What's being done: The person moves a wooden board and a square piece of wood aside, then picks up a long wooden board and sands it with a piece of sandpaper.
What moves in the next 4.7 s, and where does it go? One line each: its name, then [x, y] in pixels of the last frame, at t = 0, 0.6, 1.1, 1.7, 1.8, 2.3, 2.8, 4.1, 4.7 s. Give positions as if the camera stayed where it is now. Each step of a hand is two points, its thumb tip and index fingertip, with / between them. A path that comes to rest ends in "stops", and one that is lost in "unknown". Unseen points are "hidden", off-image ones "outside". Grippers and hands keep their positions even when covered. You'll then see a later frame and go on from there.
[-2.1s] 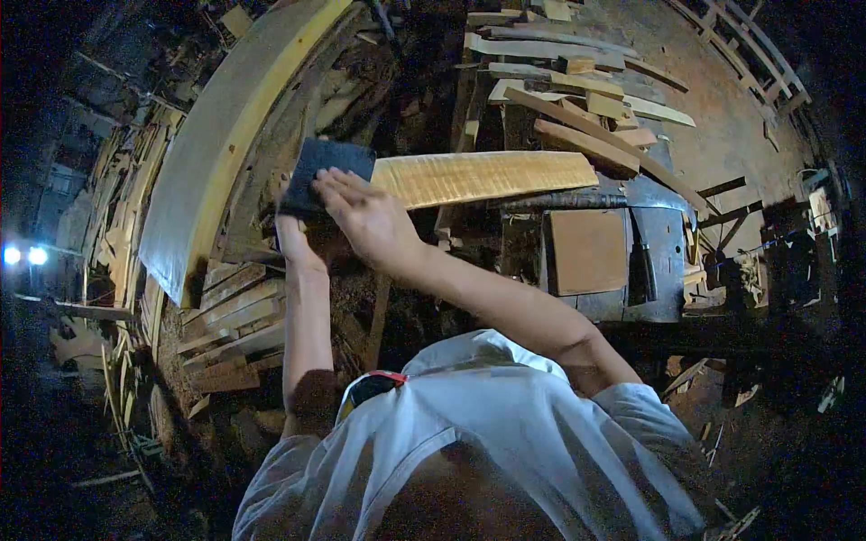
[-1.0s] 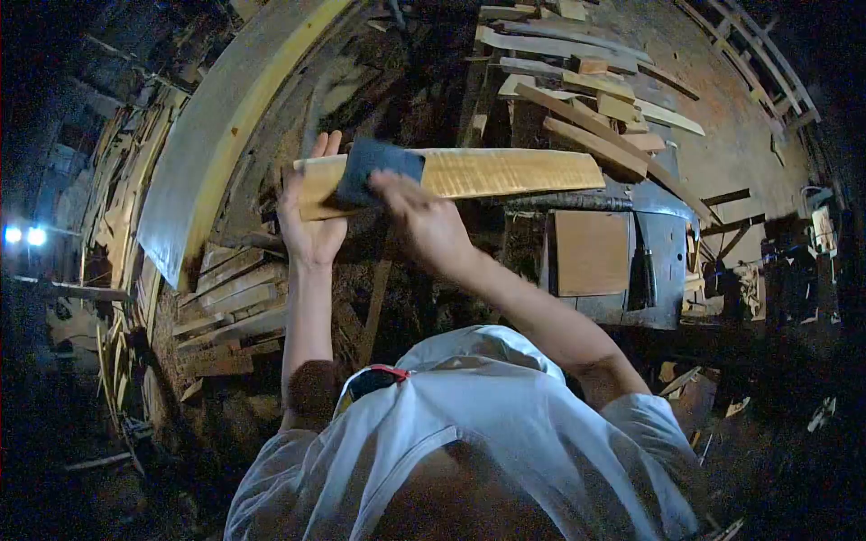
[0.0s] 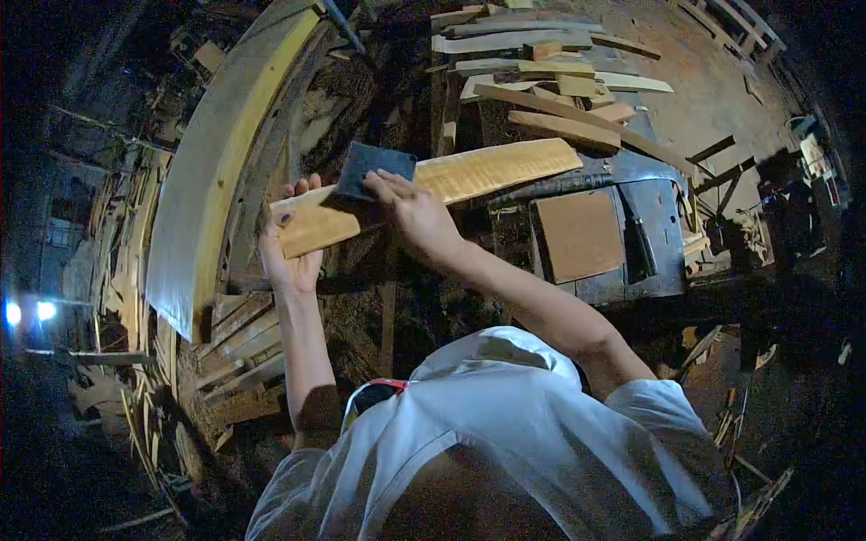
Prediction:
dark square piece of sandpaper: [376, 173] [395, 204] [377, 187] [370, 180] [392, 208] [387, 219] [406, 188] [453, 167] [452, 192]
left hand: [275, 209]/[290, 189] [275, 213]/[287, 196] [278, 220]/[291, 197] [284, 217]/[291, 199] [284, 225]/[290, 204] [284, 225]/[290, 202] [285, 231]/[291, 211] [283, 216]/[285, 197] [279, 218]/[286, 199]
right hand: [397, 207]/[377, 172] [412, 236]/[390, 206] [392, 218]/[375, 192] [387, 212]/[369, 184] [409, 241]/[389, 213] [408, 253]/[384, 224] [426, 215]/[409, 187] [464, 205]/[452, 172] [459, 224]/[447, 198]

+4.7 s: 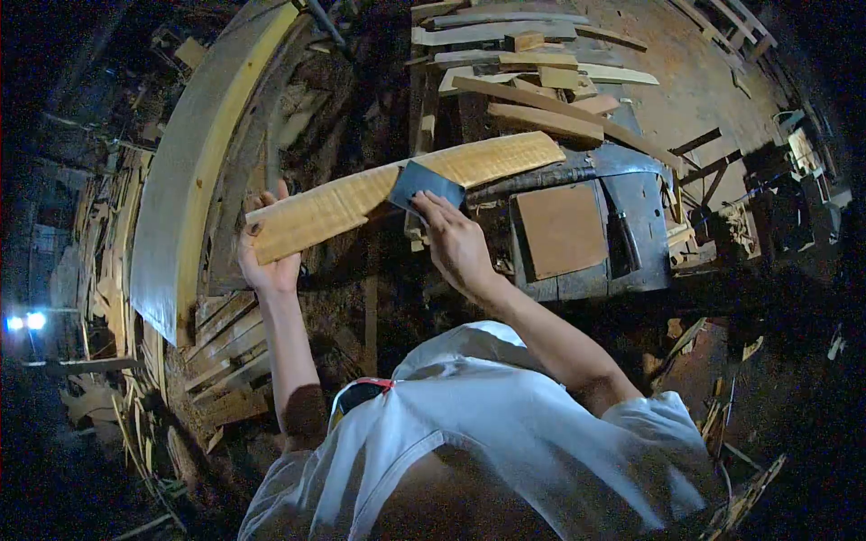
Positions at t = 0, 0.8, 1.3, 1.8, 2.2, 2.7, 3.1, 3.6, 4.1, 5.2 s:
long light wooden board: [409, 179] [416, 180] [420, 178] [416, 183] [410, 184] [414, 181] [417, 181] stops
dark square piece of sandpaper: [426, 191] [411, 198] [376, 194] [389, 162] [431, 150] [473, 163] [488, 168] [531, 159] [484, 176] [499, 166]
right hand: [434, 224]/[421, 198] [425, 230]/[407, 203] [388, 227]/[370, 197] [394, 193]/[385, 162] [441, 200]/[430, 154] [473, 198]/[469, 162] [487, 202]/[485, 170] [533, 197]/[532, 172] [490, 208]/[486, 175] [499, 196]/[497, 169]

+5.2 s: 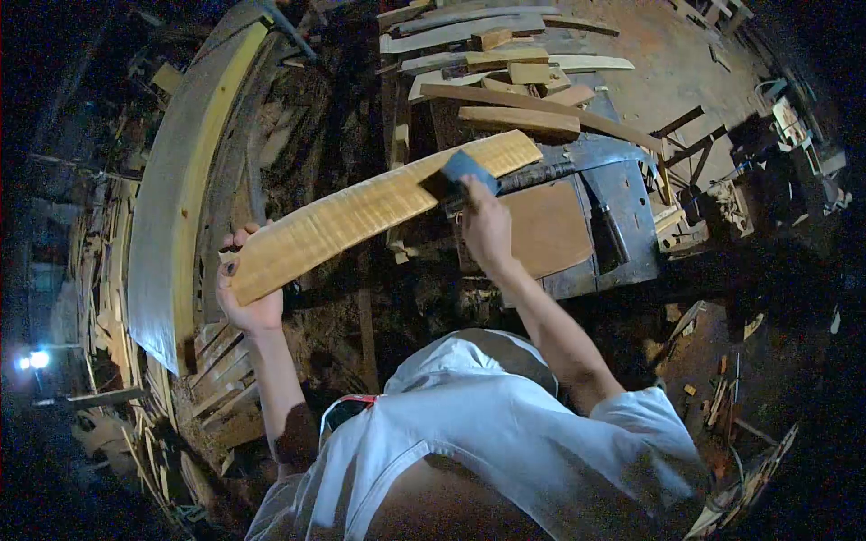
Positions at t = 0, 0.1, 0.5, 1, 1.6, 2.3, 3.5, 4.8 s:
dark square piece of sandpaper: [470, 174] [460, 180] [458, 181] [493, 162] [448, 182] [462, 138] [522, 142] [502, 167]
right hand: [473, 205]/[467, 178] [470, 216]/[461, 186] [468, 213]/[460, 185] [492, 193]/[487, 161] [455, 219]/[445, 187] [454, 163]/[454, 151] [514, 169]/[515, 144] [503, 195]/[502, 166]

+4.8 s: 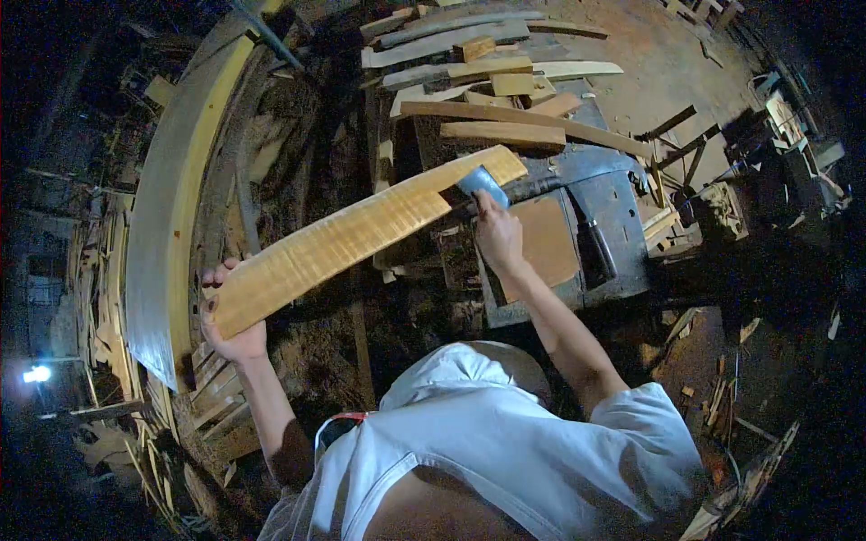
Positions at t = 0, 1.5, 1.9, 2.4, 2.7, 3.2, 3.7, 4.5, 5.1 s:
long light wooden board: [369, 226] [374, 228] [374, 226] [366, 231] [361, 237] [365, 238] [368, 236] [353, 250] [355, 251]
dark square piece of sandpaper: [482, 188] [474, 156] [459, 158] [450, 164] [448, 177] [471, 190] [498, 166] [436, 165] [378, 197]
left hand: [209, 307]/[209, 280] [214, 315]/[213, 286] [212, 314]/[209, 281] [215, 312]/[212, 288] [216, 311]/[214, 288] [220, 316]/[217, 289] [217, 314]/[217, 287] [228, 309]/[239, 289] [233, 312]/[239, 297]
right hand: [484, 217]/[481, 188] [469, 168]/[470, 168] [462, 174]/[456, 171] [457, 193]/[452, 168] [456, 208]/[454, 177] [478, 229]/[473, 198] [496, 195]/[493, 172] [438, 195]/[431, 176] [394, 225]/[380, 201]

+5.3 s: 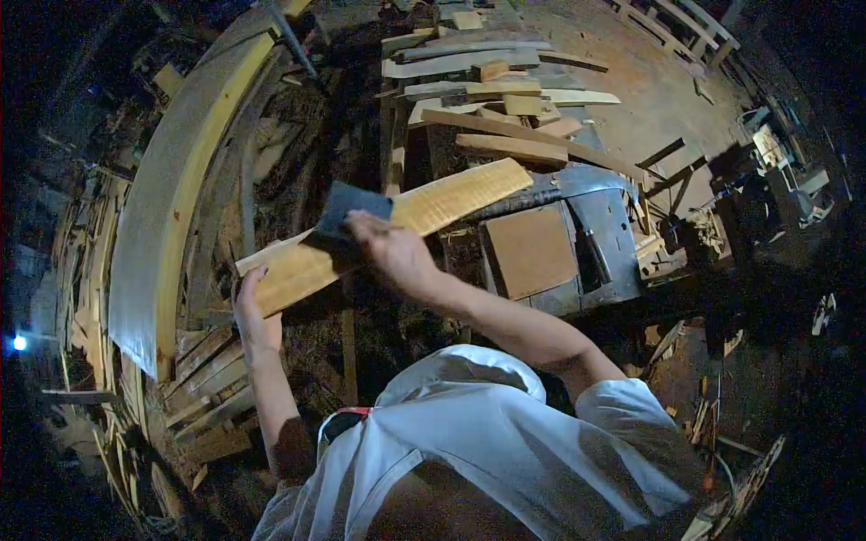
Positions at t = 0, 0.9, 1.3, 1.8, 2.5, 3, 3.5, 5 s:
long light wooden board: [392, 222] [393, 223] [395, 221] [386, 226] [396, 220] [398, 219] [395, 222] [376, 206]
dark square piece of sandpaper: [353, 212] [347, 207] [340, 206] [418, 180] [402, 185] [457, 163] [507, 163] [486, 177]
left hand: [256, 268]/[261, 257] [243, 261]/[257, 250] [239, 261]/[253, 251] [244, 266]/[249, 257] [248, 256]/[252, 250] [249, 258]/[254, 246] [258, 263]/[256, 255] [229, 249]/[241, 225]
right hand: [373, 237]/[353, 206] [370, 230]/[353, 213] [337, 231]/[330, 220] [418, 193]/[413, 189] [426, 209]/[412, 190] [466, 182]/[463, 174] [508, 173]/[503, 166] [481, 200]/[479, 182]

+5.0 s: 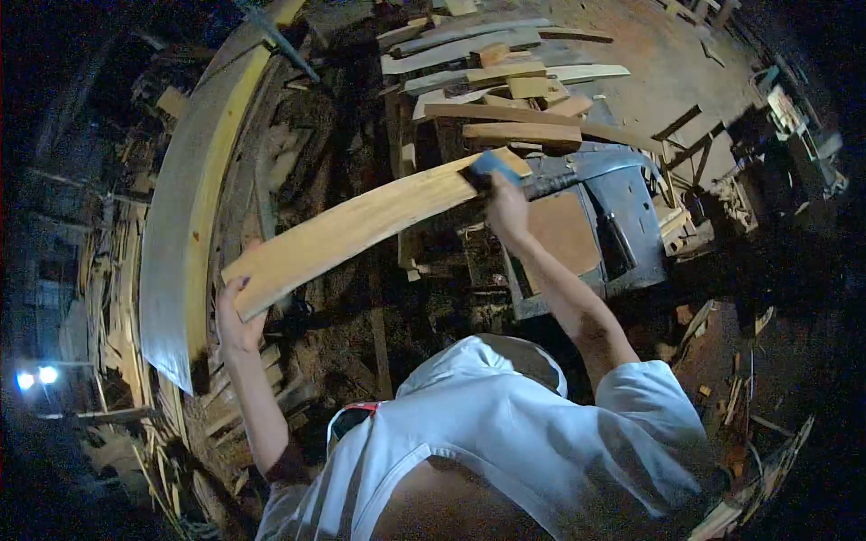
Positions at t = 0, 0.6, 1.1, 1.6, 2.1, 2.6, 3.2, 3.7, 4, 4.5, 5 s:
long light wooden board: [382, 214] [383, 222] [371, 230] [374, 226] [375, 230] [354, 238] [353, 230] [355, 226] stops
dark square piece of sandpaper: [495, 169] [408, 187] [361, 206] [319, 241] [370, 213] [311, 248] [273, 283] [229, 279] [258, 302] [221, 286] [235, 292]
left hand: [240, 276]/[250, 249] [249, 286]/[259, 262] [222, 289]/[257, 262] [231, 289]/[259, 264] [231, 295]/[263, 265] [226, 291]/[260, 260] [226, 279]/[247, 239] [238, 263]/[244, 231] [244, 265]/[245, 234] [245, 268]/[251, 235] [231, 274]/[231, 240]
right hand: [492, 194]/[489, 174] [425, 230]/[412, 198] [393, 229]/[369, 203] [351, 259]/[332, 242] [385, 234]/[382, 213] [348, 268]/[313, 253] [301, 305]/[275, 288] [265, 308]/[235, 287] [287, 332]/[259, 314] [250, 313]/[228, 296] [265, 319]/[240, 300]

